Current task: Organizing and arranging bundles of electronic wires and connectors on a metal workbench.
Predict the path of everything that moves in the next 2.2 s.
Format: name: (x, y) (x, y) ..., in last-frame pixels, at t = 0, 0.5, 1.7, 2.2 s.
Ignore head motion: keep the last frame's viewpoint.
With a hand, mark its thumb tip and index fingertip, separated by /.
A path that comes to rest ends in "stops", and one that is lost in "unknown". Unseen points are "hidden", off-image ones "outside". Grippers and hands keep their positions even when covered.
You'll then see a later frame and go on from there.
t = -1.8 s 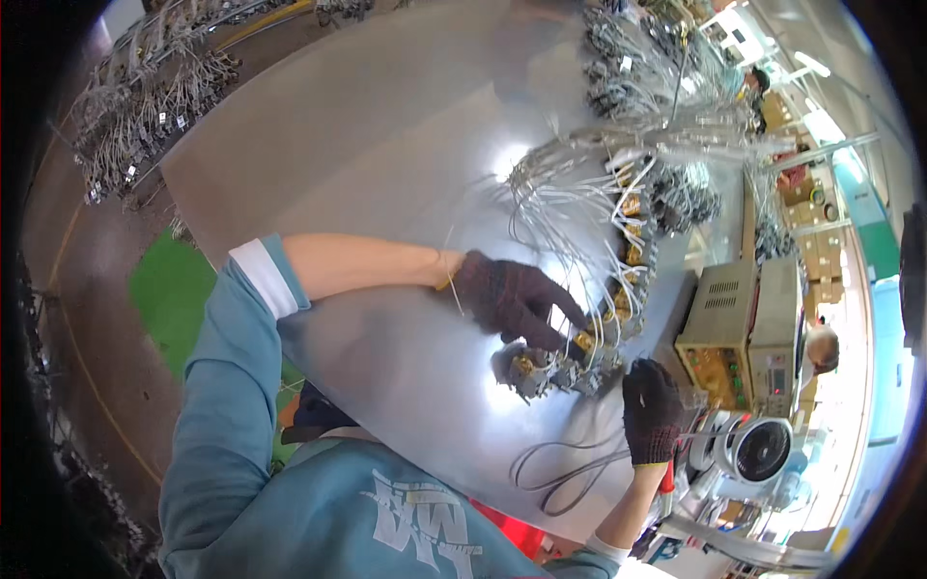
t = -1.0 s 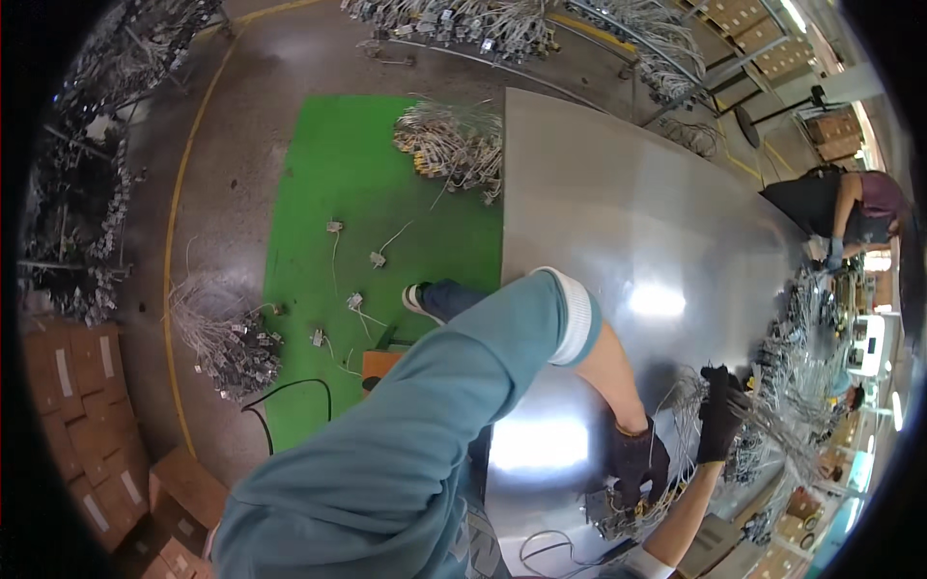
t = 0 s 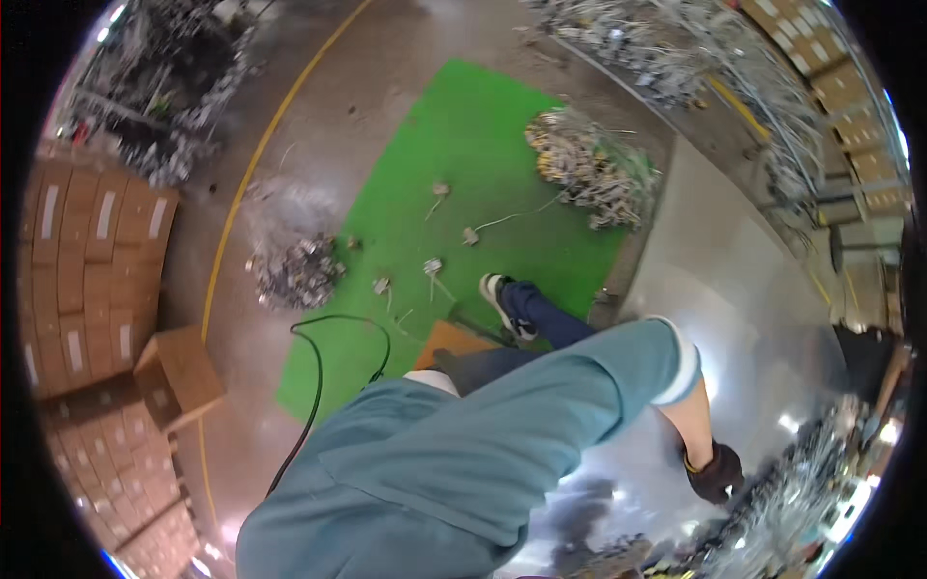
fan-shaped bundle of wires with grey connectors: (724, 543) (753, 513) (731, 502) (731, 502)
left hand: (716, 502)/(727, 494) (730, 468)/(738, 460) (621, 351)/(657, 350) (497, 300)/(510, 285)
right hand: (709, 574)/(723, 566) (685, 491)/(698, 482) (667, 403)/(674, 387) (674, 198)/(672, 183)

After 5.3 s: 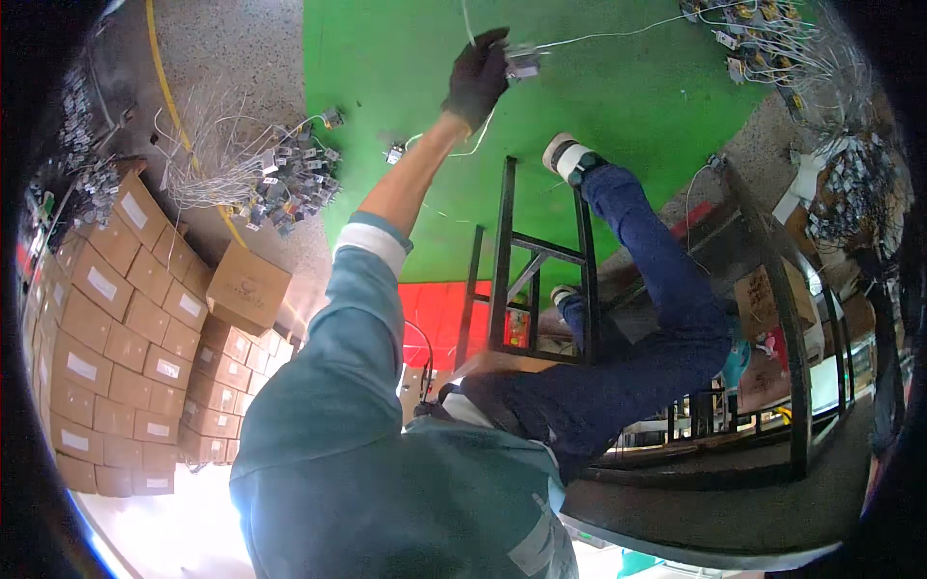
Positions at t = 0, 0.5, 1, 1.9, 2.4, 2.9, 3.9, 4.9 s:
small bunch of grey connectors with white wires: (514, 62) (559, 52) (578, 72) (619, 213) (582, 310) outside outside (633, 552)
left hand: (504, 52)/(505, 38) (544, 66)/(564, 36) (562, 85)/(570, 77) (572, 187)/(566, 179) (534, 177)/(563, 166) unknown

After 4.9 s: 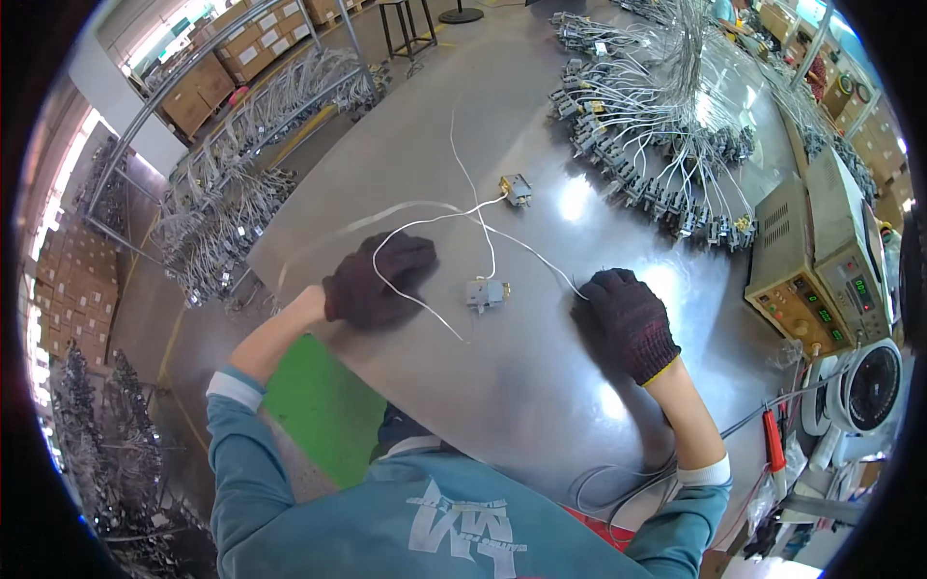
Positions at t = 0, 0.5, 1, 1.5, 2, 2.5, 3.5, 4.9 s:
small bunch of grey connectors with white wires: (487, 289) (500, 266) (503, 256) (544, 244) (530, 233) (546, 243) (549, 246) (570, 238)
left hand: (416, 303)/(430, 258) (503, 296)/(492, 255) (511, 283)/(512, 261) (562, 281)/(565, 237) (553, 250)/(548, 230) (557, 268)/(550, 239) (555, 271)/(547, 228) (575, 269)/(579, 233)
right hand: (585, 311)/(589, 295) (552, 292)/(563, 293) (553, 271)/(553, 258) (547, 250)/(546, 225) (556, 221)/(542, 196) (535, 179)/(518, 148) (577, 232)/(580, 218) (587, 255)/(577, 213)

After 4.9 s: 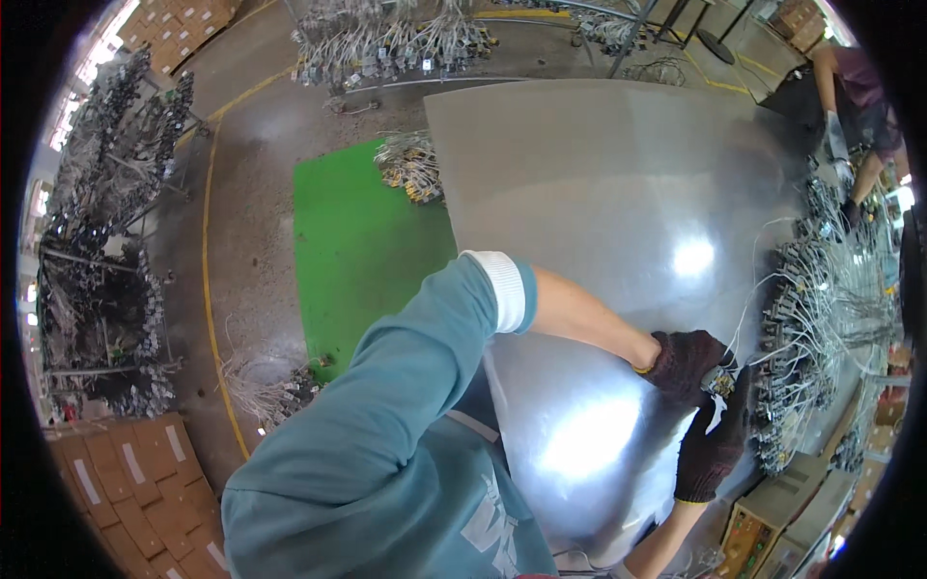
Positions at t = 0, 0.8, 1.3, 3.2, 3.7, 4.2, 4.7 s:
test plug with grey cable: (642, 534) (642, 534) (647, 532) (704, 426) (712, 421) (706, 416) (709, 424)
small bunch of grey connectors with white wires: (720, 379) (700, 381) (701, 375) (704, 384) stops
right hand: (719, 406)/(745, 376) (683, 534)/(695, 524) (652, 528)/(670, 522) (709, 420)/(723, 407) (716, 417)/(731, 403) (709, 416)/(722, 400) (709, 421)/(721, 407)

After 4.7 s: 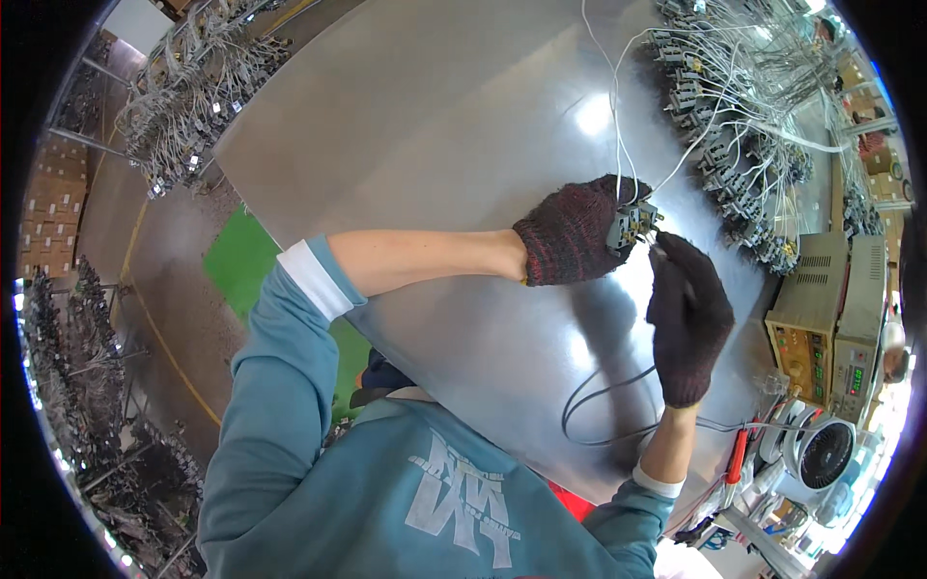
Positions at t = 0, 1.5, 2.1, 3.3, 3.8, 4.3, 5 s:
fan-shaped bundle of wires with grey connectors: (742, 133) (742, 133) (742, 133) (741, 125) (737, 114) (749, 88) (727, 66)
test plug with grey cable: (666, 265) (713, 277) stops
small bunch of grey connectors with white wires: (634, 223) (622, 234) (632, 242) hidden hidden hidden hidden
left hand: (625, 251)/(641, 208) (629, 253)/(636, 213) (605, 296)/(633, 212) (607, 280)/(640, 217) (606, 278)/(634, 225) (605, 274)/(631, 227) (592, 262)/(607, 240)
right hand: (657, 265)/(661, 241) (620, 280)/(656, 212) (608, 267)/(650, 204) (737, 160)/(779, 135) (706, 177)/(732, 144) (717, 128)/(743, 106) (581, 120)/(591, 97)

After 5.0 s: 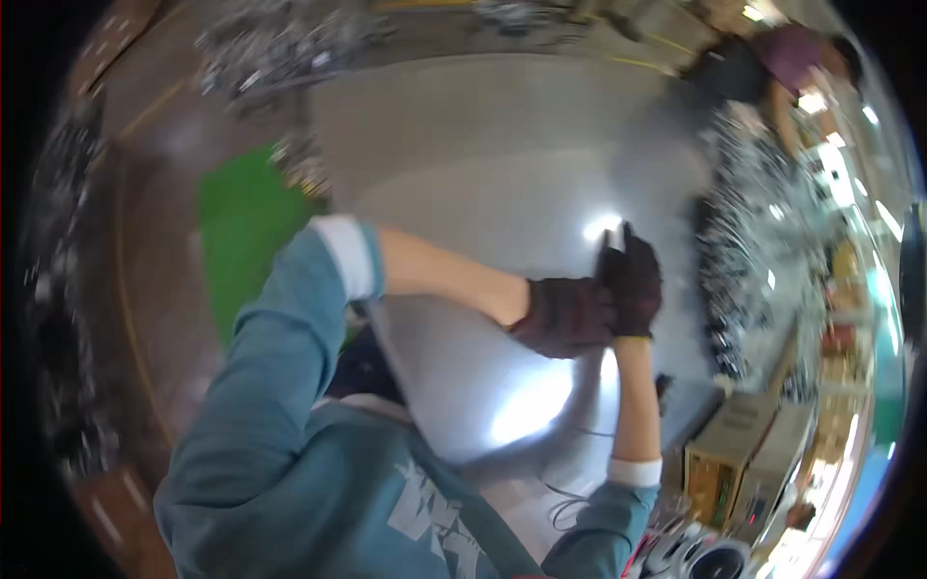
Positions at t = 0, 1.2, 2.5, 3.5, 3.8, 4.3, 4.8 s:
bundle of wires with yellow connectors: (301, 162) (324, 154) (313, 237) (316, 270) (316, 270) (303, 283) (302, 304)
left hand: (577, 352)/(594, 340) (317, 160)/(311, 134) (317, 246)/(308, 248) (345, 285)/(345, 290) (330, 313)/(330, 308) (295, 322)/(283, 329) (292, 388)/(283, 397)
right hand: (612, 242)/(628, 228) (392, 85)/(379, 67) (376, 74)/(390, 69) (371, 61)/(391, 71) stops

